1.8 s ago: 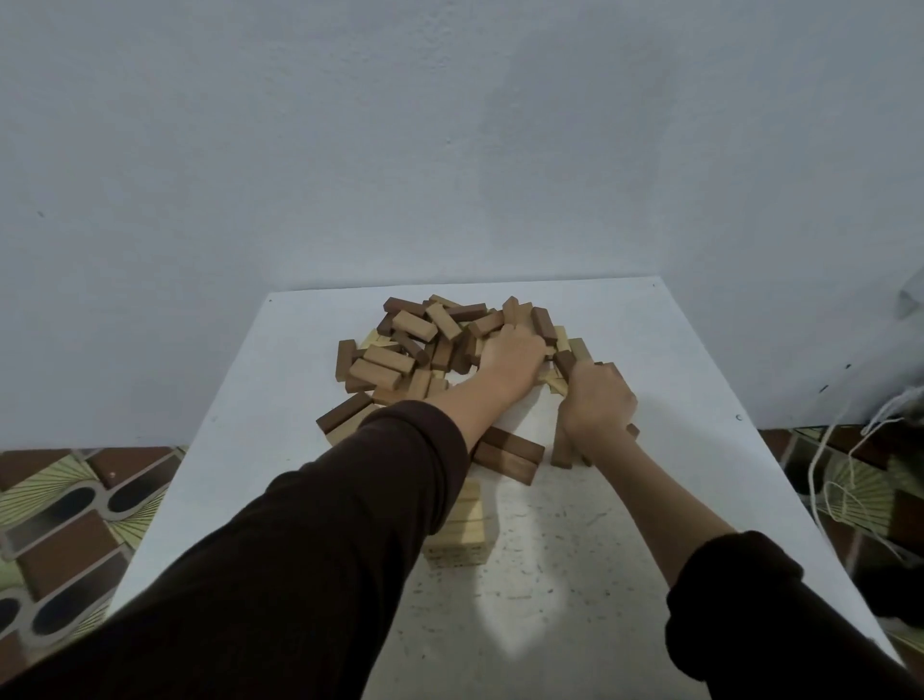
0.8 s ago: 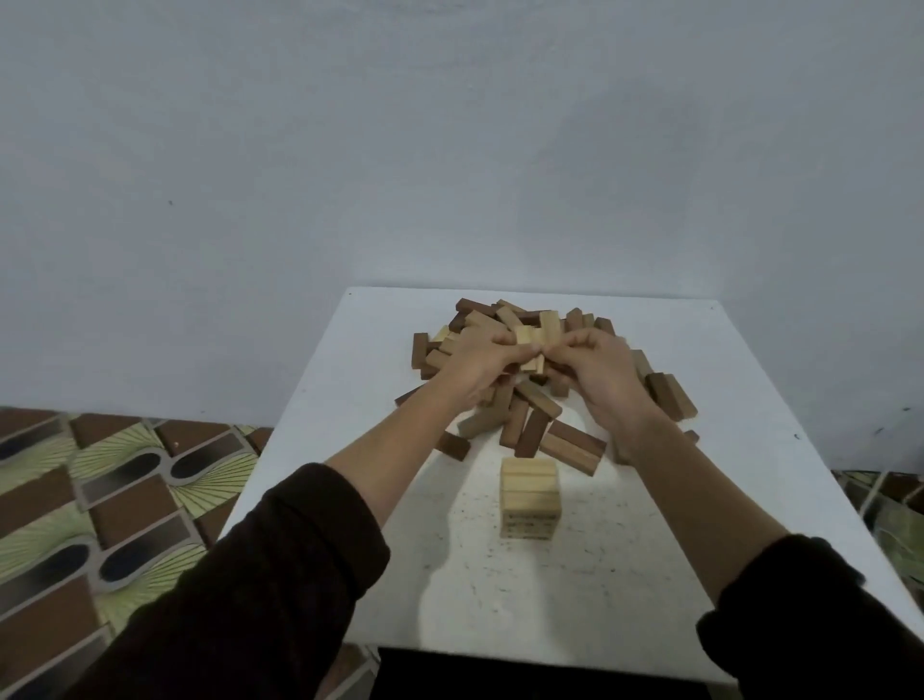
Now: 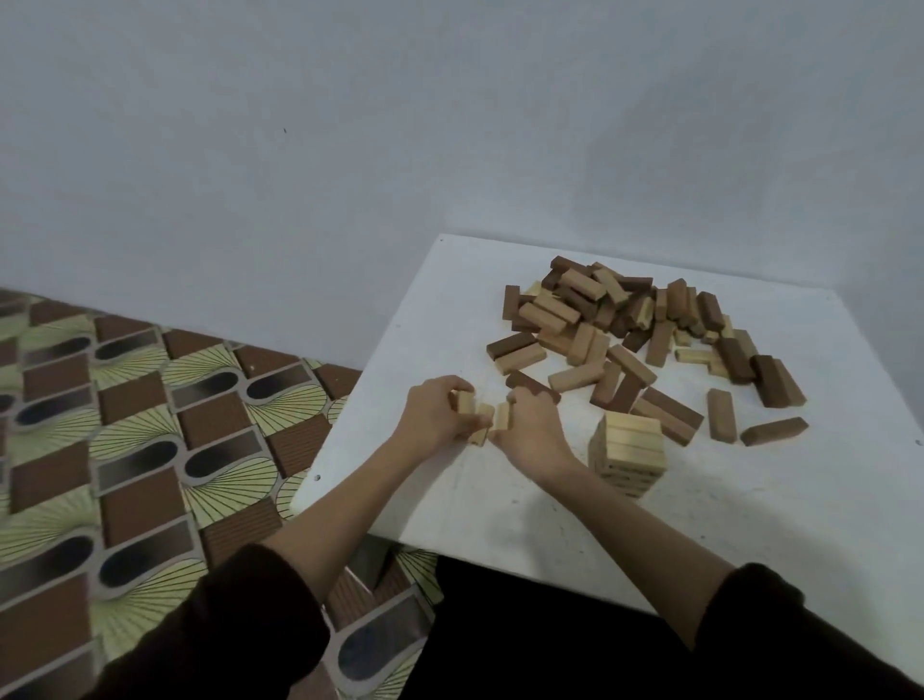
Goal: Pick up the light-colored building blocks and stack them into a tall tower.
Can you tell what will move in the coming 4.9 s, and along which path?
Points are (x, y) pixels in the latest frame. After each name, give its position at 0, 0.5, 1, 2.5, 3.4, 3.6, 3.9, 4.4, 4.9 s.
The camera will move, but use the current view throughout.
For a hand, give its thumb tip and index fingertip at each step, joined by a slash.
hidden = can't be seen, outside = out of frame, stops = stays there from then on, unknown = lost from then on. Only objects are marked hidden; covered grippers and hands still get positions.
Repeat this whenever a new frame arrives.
set of three light wooden blocks: (482, 416) (481, 422) (482, 428) (639, 432) stops
left hand: (490, 417)/(475, 392) (473, 450)/(474, 376) (477, 451)/(478, 378) (635, 464)/(634, 364) (637, 472)/(631, 365) (635, 469)/(627, 361) (637, 468)/(625, 361) (648, 470)/(621, 360) (664, 489)/(614, 381)
right hand: (491, 423)/(502, 408) (480, 453)/(501, 396) (477, 452)/(485, 386) (638, 461)/(641, 365) (637, 466)/(637, 372) (635, 465)/(634, 372) (631, 464)/(631, 374) (633, 468)/(629, 385) (626, 488)/(659, 392)

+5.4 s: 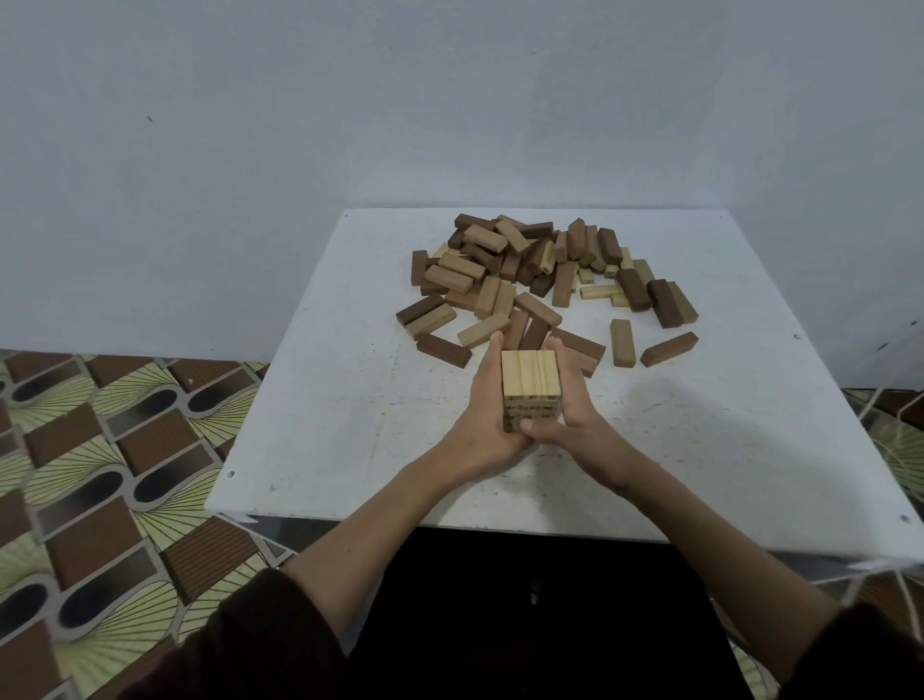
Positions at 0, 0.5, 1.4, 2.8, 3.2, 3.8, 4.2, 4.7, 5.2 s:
set of three light wooden blocks: hidden hidden hidden hidden hidden hidden (595, 292) (589, 294) (590, 271)
left hand: (533, 429)/(494, 341) (556, 428)/(513, 335) (535, 406)/(501, 313) (503, 331)/(556, 343) unknown
right hand: (514, 425)/(549, 338) (512, 427)/(547, 340) (530, 404)/(539, 320) (546, 353)/(494, 363) unknown

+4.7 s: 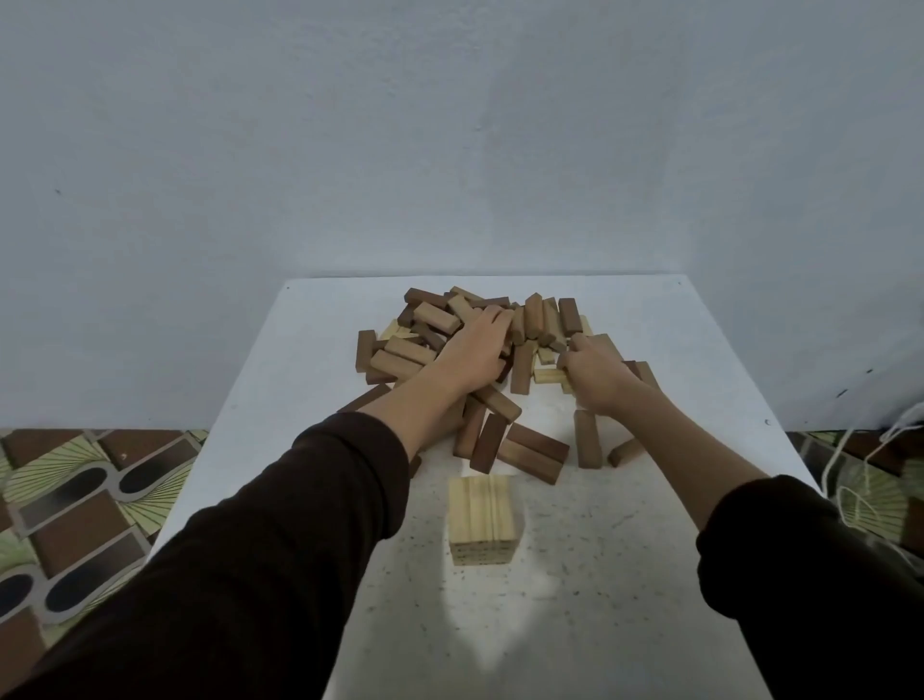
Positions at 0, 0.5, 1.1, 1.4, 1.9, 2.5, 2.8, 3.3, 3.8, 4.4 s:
set of three light wooden blocks: (550, 375) (549, 356) (397, 390) (334, 479) (338, 516) (333, 518) (331, 520) (330, 517) (327, 517) (402, 474)
left hand: (493, 358)/(505, 320) (497, 336)/(501, 320) (418, 431)/(387, 359) (345, 530)/(328, 469) (341, 546)/(329, 488) (302, 552)/(317, 468) (334, 549)/(328, 467) (340, 545)/(317, 461) (334, 545)/(313, 457) (405, 504)/(386, 398)
right hand: (583, 379)/(571, 374) (540, 371)/(555, 361) (383, 382)/(409, 404) (323, 477)/(344, 477) (353, 497)/(358, 484) (320, 547)/(343, 487) (344, 537)/(338, 464) (342, 529)/(347, 461) (341, 533)/(338, 458) (414, 493)/(392, 407)

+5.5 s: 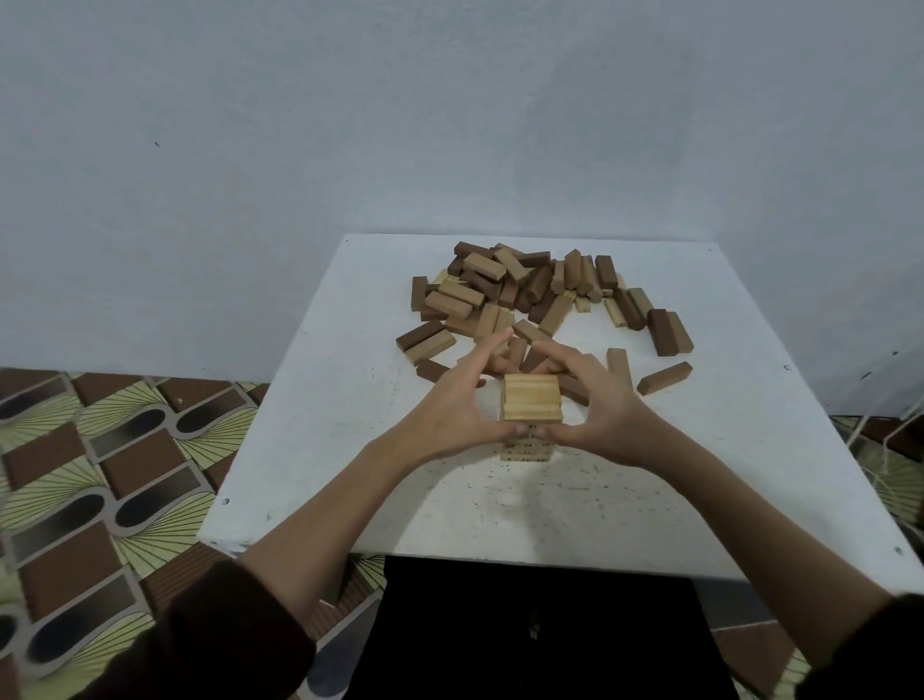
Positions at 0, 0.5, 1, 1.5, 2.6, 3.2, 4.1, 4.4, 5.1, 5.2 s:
left hand: (529, 428)/(512, 329) (545, 438)/(511, 345) (540, 450)/(503, 357) (540, 452)/(505, 356) (537, 432)/(504, 331) (542, 395)/(518, 343) unknown
right hand: (531, 426)/(528, 344) (517, 429)/(547, 337) (516, 423)/(548, 357) (519, 421)/(547, 356) (531, 431)/(540, 339) (531, 402)/(541, 336) unknown

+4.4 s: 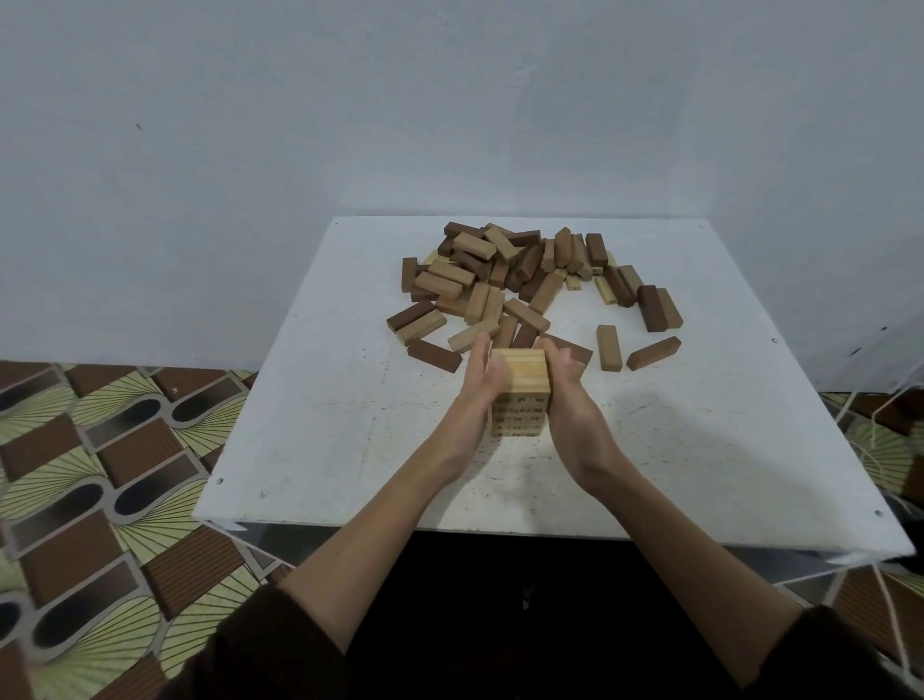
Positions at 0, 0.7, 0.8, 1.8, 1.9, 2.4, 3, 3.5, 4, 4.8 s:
left hand: (514, 346)/(512, 324) (527, 410)/(498, 310) (528, 408)/(499, 310) (532, 402)/(489, 315) (531, 399)/(491, 317) (541, 419)/(498, 324) (529, 403)/(486, 321) (522, 401)/(491, 320) (523, 402)/(491, 319) (525, 409)/(487, 320)
right hand: (544, 345)/(513, 339) (521, 408)/(527, 312) (519, 406)/(523, 314) (515, 398)/(527, 311) (512, 394)/(532, 316) (509, 399)/(543, 330) (516, 408)/(534, 320) (520, 401)/(527, 317) (521, 405)/(524, 319) (519, 409)/(523, 322)

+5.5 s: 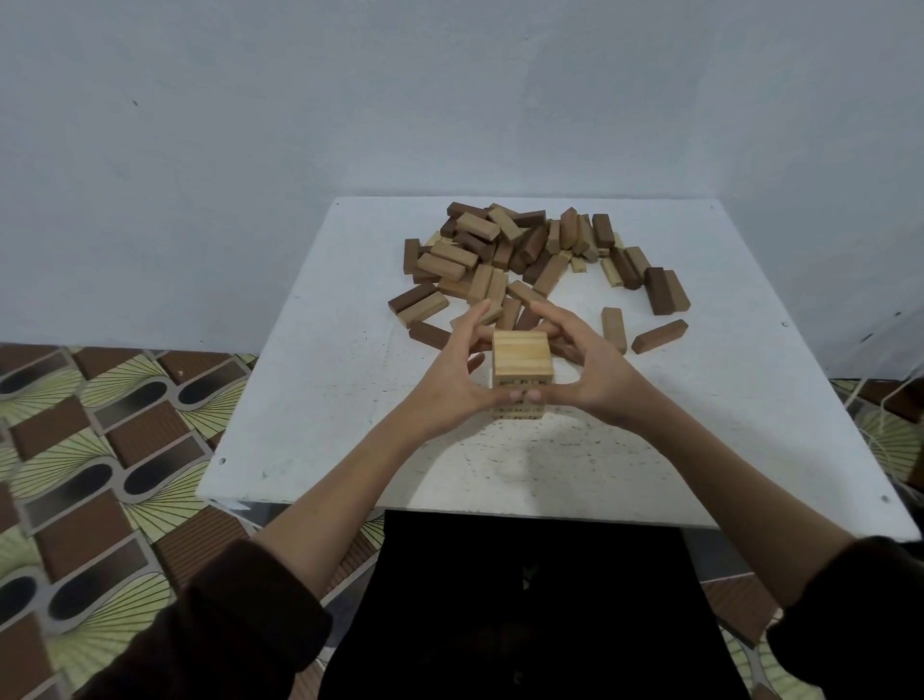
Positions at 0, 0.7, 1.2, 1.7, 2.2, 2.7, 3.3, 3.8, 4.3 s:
pair of light wooden blocks: (611, 271) (611, 271) (611, 271) (611, 271) (611, 271) (594, 277) (579, 281) (582, 280) (544, 223)
left hand: (530, 395)/(490, 305) (535, 401)/(504, 307) (473, 333)/(531, 347) (476, 331)/(542, 337) (453, 312)/(471, 330) (496, 279)/(501, 278) (504, 270)/(494, 281) (502, 268)/(499, 272) (528, 232)/(525, 233)
right hand: (520, 394)/(526, 305) (518, 404)/(525, 315) (572, 327)/(507, 337) (574, 329)/(504, 341) (568, 303)/(553, 311) (589, 282)/(576, 266) (591, 297)/(593, 283) (581, 287)/(600, 265) (530, 231)/(548, 211)

